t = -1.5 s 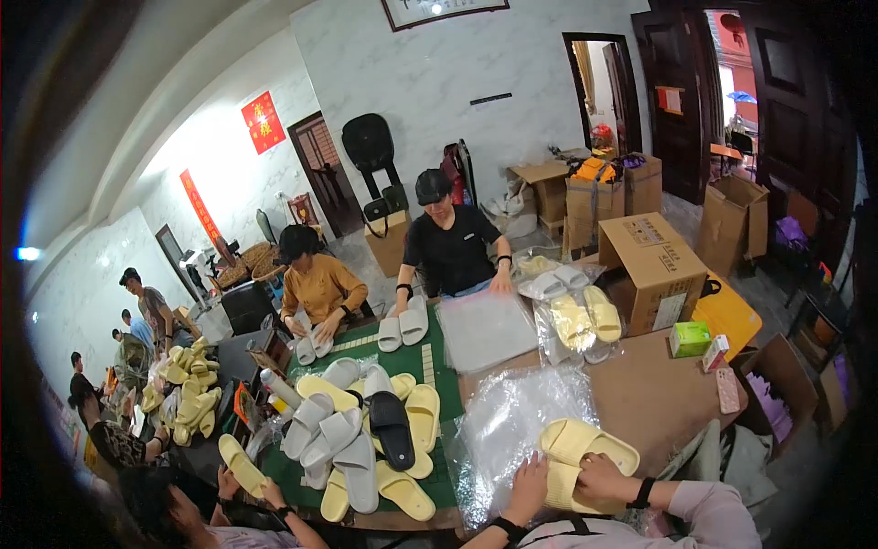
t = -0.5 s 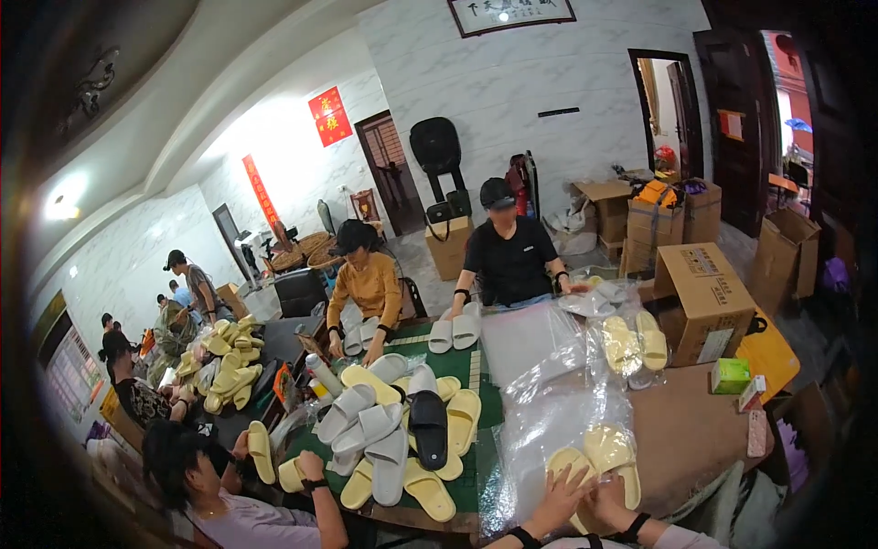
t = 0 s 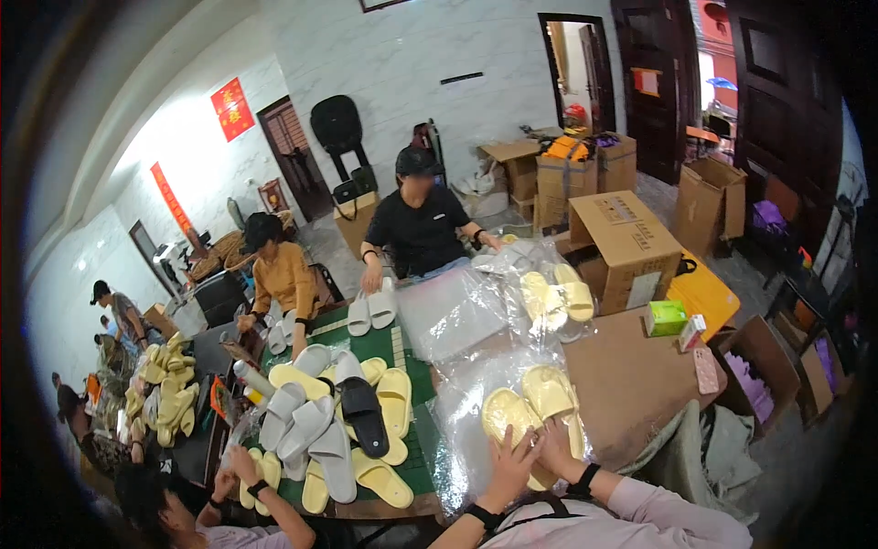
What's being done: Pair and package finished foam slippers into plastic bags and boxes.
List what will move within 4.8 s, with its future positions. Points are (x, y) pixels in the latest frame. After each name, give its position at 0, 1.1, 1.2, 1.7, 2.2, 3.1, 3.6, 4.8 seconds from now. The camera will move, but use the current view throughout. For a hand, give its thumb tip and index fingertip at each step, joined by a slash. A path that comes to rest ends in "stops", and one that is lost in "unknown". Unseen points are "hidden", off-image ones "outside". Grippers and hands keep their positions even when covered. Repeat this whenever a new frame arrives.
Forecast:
pair of yellow foam slippers: (532, 416) (518, 468) (521, 472) (553, 444) (524, 465) (503, 435) (513, 410) (483, 435)
clear plastic bag: (508, 412) (502, 417) (505, 417) (494, 423) (502, 417) (500, 422) (507, 418) (480, 428)
left hand: (529, 461)/(545, 438) (469, 459)/(455, 443) (464, 453)/(453, 440) (437, 450)/(436, 441) (436, 446)/(433, 436) (481, 455)/(486, 439) (509, 472)/(521, 456) (412, 421)/(415, 411)
right hand: (533, 442)/(536, 435) (526, 463)/(518, 458) (524, 468)/(515, 466) (557, 443)/(551, 435) (530, 465)/(524, 456) (512, 443)/(504, 431) (515, 421)/(515, 413) (541, 417)/(540, 413)

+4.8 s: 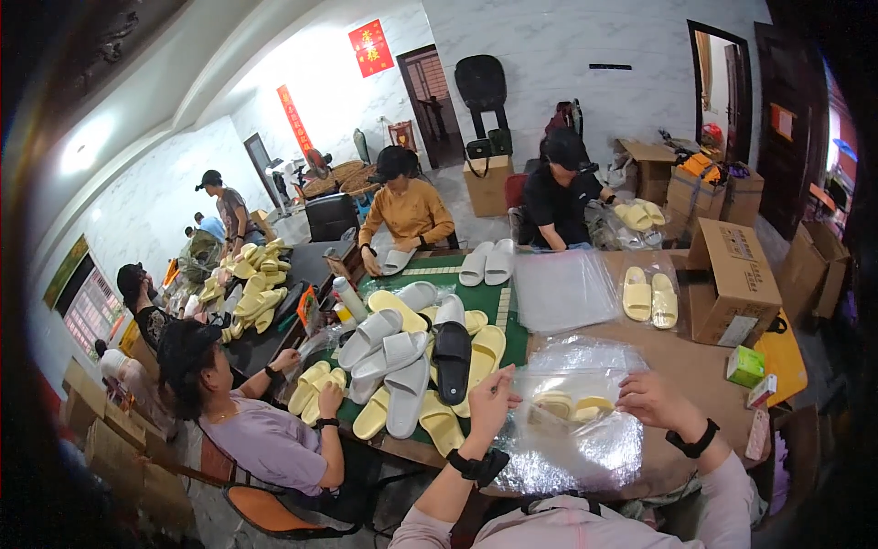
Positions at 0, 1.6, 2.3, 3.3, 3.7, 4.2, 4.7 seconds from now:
pair of yellow foam slippers: (569, 410) (549, 431) (661, 390) (681, 413) stops
clear plastic bag: (569, 402) (552, 432) (661, 386) (680, 421) stops
left hand: (510, 376)/(515, 367) (567, 426)/(575, 413) (564, 432)/(569, 416) (542, 468)/(536, 455) (526, 476)/(526, 467) (527, 486)/(533, 481) (522, 494)/(528, 480)
right hand: (626, 411)/(627, 406) (602, 437)/(601, 391) (710, 367)/(709, 360) (581, 478)/(573, 463) (567, 488)/(563, 473) (571, 488)/(568, 475) (567, 481)/(564, 471)

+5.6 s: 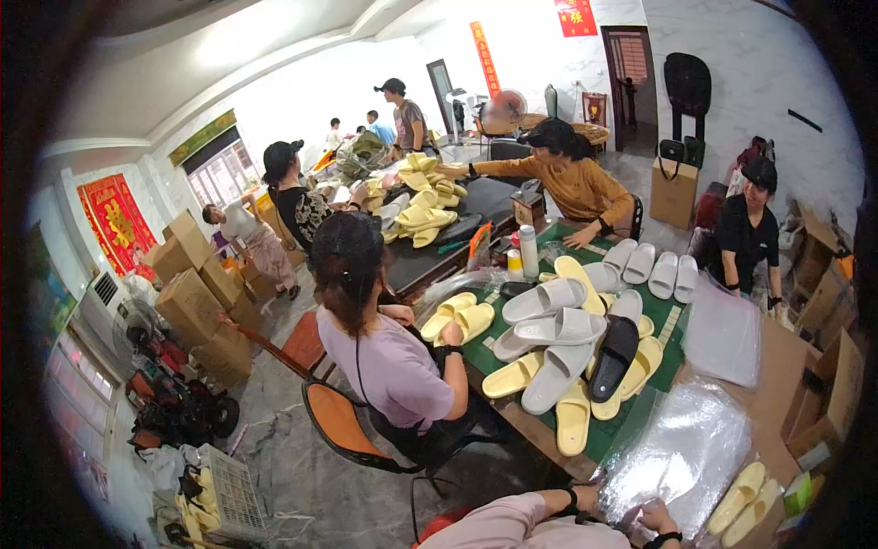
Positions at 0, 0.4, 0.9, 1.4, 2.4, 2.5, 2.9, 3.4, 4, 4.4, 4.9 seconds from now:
pair of grey foam slippers: (551, 331) (551, 331) (551, 331) (551, 331) (551, 331) (551, 331) (551, 331) (551, 331) (551, 331) (561, 325) (600, 287)
left hand: (588, 509)/(592, 507) (587, 509)/(597, 501) (694, 449)/(695, 447) unknown

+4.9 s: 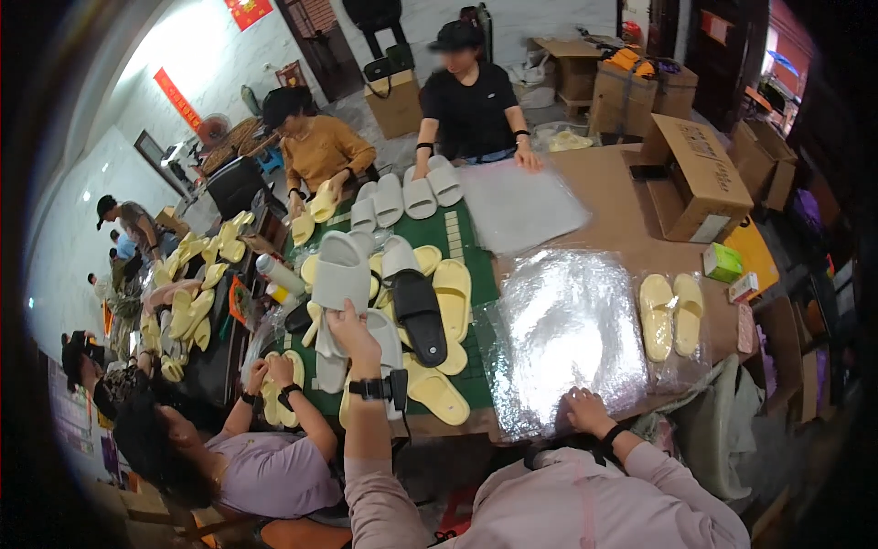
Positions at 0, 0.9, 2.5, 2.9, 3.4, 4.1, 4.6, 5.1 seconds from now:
pair of grey foam slippers: (340, 285) (574, 350) (588, 346) (619, 381) (610, 394) (603, 349) (584, 340) (643, 340)
clear plastic bag: (565, 340) (565, 340) (565, 340) (558, 325) (563, 322) (565, 323) (561, 326) (560, 330)
left hand: (345, 301)/(340, 296) (553, 378)/(542, 361) (555, 423)/(556, 405) (545, 408)/(554, 396) (555, 375)/(555, 369) (576, 383)/(589, 354) (586, 379)/(596, 359) (554, 391)/(564, 377)
right hand: (570, 416)/(569, 396) (600, 407)/(603, 404) (590, 361)/(589, 346) (631, 383)/(623, 382) (644, 391)/(636, 390) (605, 380)/(604, 367) (587, 364)/(590, 353) (642, 343)/(648, 329)

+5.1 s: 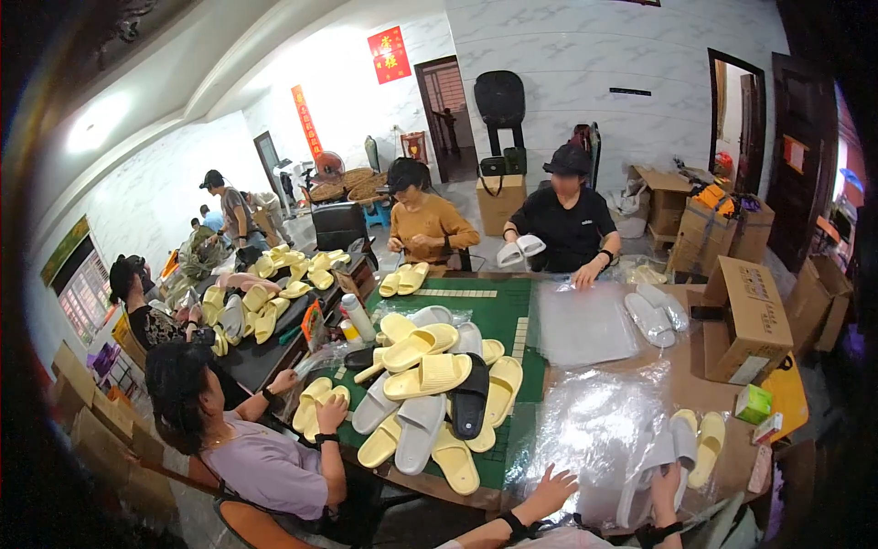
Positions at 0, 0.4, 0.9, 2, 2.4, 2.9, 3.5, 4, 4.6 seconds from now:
pair of grey foam slippers: (658, 467) (687, 456) (679, 450) (641, 457) (642, 458) (626, 461) (623, 457) (610, 474) (615, 479)
clear plastic bag: (590, 439) (590, 439) (590, 439) (590, 439) (579, 452) (575, 458) (572, 456) (558, 464) (558, 464)
left hand: (563, 493)/(576, 483) (565, 505)/(570, 501) (554, 497)/(556, 490) (559, 508)/(557, 495) (576, 494)/(569, 493) (573, 498)/(570, 486) (574, 498)/(571, 484) outside outside
right hand: (657, 471)/(667, 459) (689, 474)/(701, 460) (677, 467)/(689, 454) (644, 470)/(652, 455) (655, 459)/(650, 450) (646, 457)/(640, 453) (643, 454)/(639, 450) (625, 474)/(617, 469) (628, 486)/(624, 471)

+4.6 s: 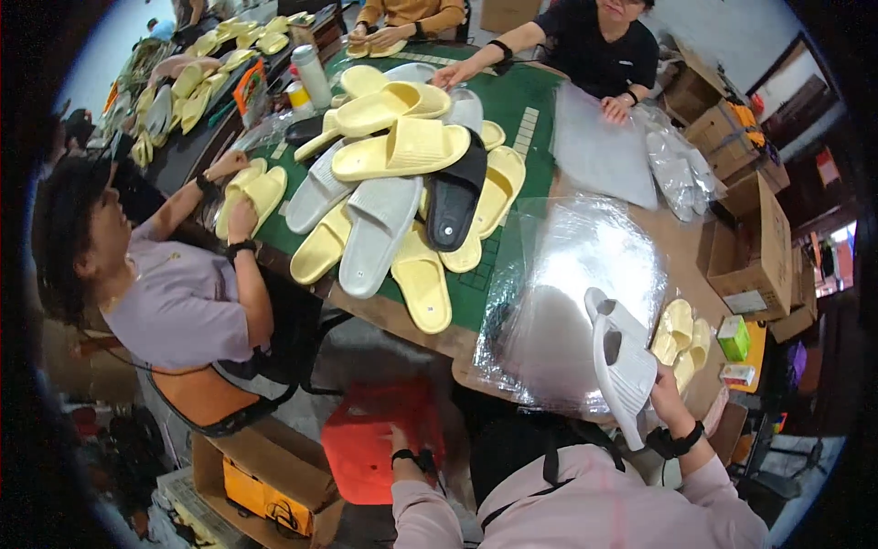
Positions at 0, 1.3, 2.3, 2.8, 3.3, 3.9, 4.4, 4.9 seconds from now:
pair of grey foam slippers: (621, 360) (636, 406) (619, 395) (631, 367) (655, 311) (707, 325) (703, 307) (703, 307)
clear plastic bag: (576, 299) (599, 294) (613, 298) (628, 303) (661, 321) (699, 337) (700, 313) (700, 313)
red plastic stool: (380, 439) hidden (516, 469) stops
left hand: (399, 417)/(392, 426) (535, 353)/(540, 342) (557, 354)/(575, 330) (575, 360)/(607, 335) (609, 448)/(654, 425) (610, 427)/(619, 405) (544, 398)/(542, 381) (449, 293)/(439, 272)
right hand: (635, 376)/(633, 354) (633, 419)/(629, 402) (616, 406)/(609, 392) (618, 377)/(615, 375) (628, 330)/(630, 329) (697, 331)/(706, 325) (634, 364)/(640, 347) (561, 391)/(563, 369)

